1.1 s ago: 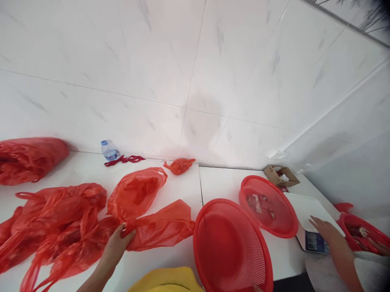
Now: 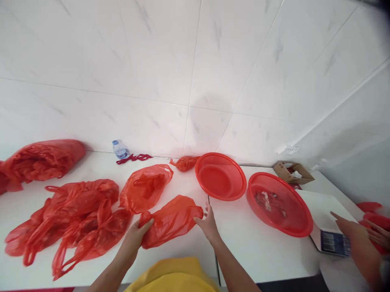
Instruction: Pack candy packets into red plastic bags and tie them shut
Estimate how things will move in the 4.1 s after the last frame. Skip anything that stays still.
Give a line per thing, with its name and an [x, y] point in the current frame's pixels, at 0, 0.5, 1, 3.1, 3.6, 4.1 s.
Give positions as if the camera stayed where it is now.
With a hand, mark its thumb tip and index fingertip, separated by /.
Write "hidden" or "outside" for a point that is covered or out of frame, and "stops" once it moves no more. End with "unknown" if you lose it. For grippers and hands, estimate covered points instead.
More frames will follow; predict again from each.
red plastic bag: [171, 221] [174, 228] [182, 239] hidden hidden [175, 224]
red basket with candy packets: [279, 204] [279, 204] [279, 204] [279, 204] [280, 201] [283, 217]
left hand: [155, 218]/[156, 219] [147, 219]/[147, 209] [178, 229]/[177, 232] unknown
right hand: [196, 217]/[205, 203] [200, 219]/[200, 219] [212, 222]/[210, 227] [257, 217]/[256, 217] [274, 213]/[265, 211] [268, 230]/[266, 228]

